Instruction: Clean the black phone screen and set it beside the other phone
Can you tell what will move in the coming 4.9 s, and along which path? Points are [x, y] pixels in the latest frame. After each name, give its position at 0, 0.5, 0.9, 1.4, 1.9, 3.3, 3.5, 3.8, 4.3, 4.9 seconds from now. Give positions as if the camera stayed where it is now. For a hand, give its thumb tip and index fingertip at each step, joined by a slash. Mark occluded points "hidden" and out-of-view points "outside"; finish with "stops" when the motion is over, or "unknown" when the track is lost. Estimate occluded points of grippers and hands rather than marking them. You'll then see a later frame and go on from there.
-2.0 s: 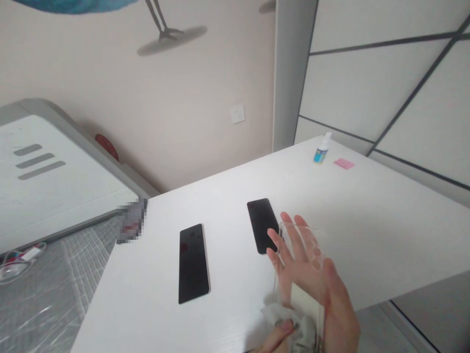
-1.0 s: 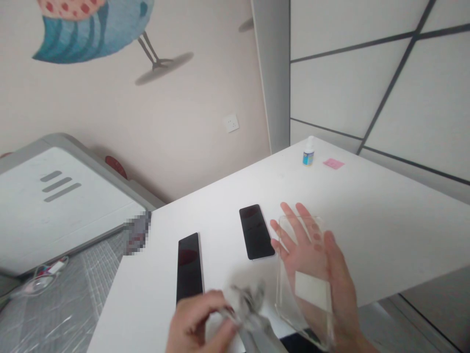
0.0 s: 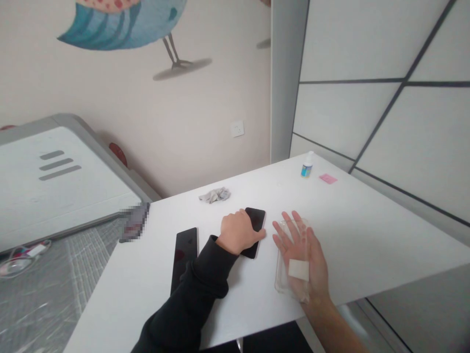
black phone with pale edges: [253, 231] [228, 254] [215, 247] [227, 230] [229, 224] [208, 212] [197, 208] [199, 209] [197, 232] [193, 235]
clear phone case: [292, 258] [243, 252] [230, 243] [234, 229] [234, 225] [212, 212] [200, 208] [202, 209] [200, 233] [196, 235]
left hand: [264, 227]/[245, 218] [239, 240]/[241, 239] [225, 232]/[222, 222] [214, 252]/[232, 233] [217, 249]/[232, 229] [209, 231]/[218, 218] [203, 224]/[207, 213] [203, 227]/[207, 215] unknown
right hand: [307, 222]/[294, 212] [246, 210]/[238, 208] [217, 209]/[219, 204] [235, 196]/[226, 192] [237, 195]/[226, 195] [227, 195]/[220, 213] [216, 212]/[225, 228] [214, 216]/[229, 229] [207, 228]/[214, 241] [212, 204]/[207, 198]

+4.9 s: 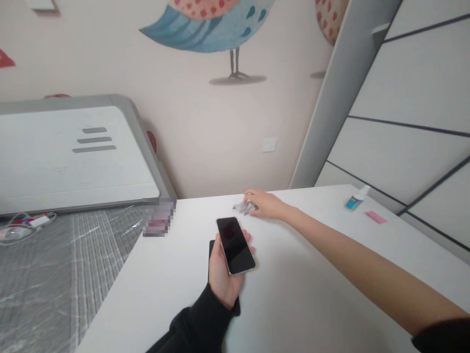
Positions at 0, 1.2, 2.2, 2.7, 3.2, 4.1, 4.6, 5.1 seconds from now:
grey cleaning cloth: [245, 207] [246, 238] [268, 268] [344, 267] [372, 289] [372, 289] [372, 289] [365, 280]
black phone with pale edges: [235, 244] [247, 253] [254, 253] [261, 257] [266, 278] [255, 275] stops
clear phone case: [235, 244] [247, 253] [254, 253] [261, 257] [266, 278] [255, 275] stops
left hand: [222, 232]/[234, 225] [231, 232]/[256, 228] [239, 234]/[259, 237] [256, 239]/[261, 239] [253, 289]/[241, 251] [229, 316]/[212, 265] [221, 313]/[213, 273] [358, 326]/[372, 305]
right hand: [250, 213]/[246, 206] [244, 312]/[237, 253] [276, 302]/[268, 311] [324, 265]/[322, 243] [265, 264]/[254, 253] [260, 263]/[261, 244] [298, 273]/[292, 265] [384, 307]/[380, 301]

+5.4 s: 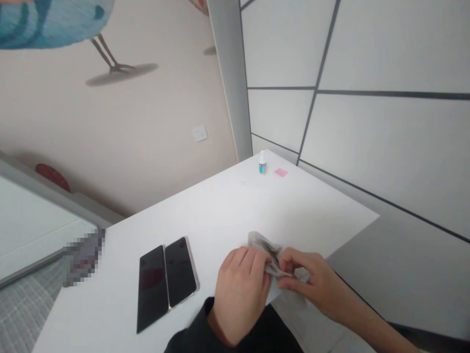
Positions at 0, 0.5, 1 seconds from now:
grey cleaning cloth: [273, 260] [264, 283] [248, 323]

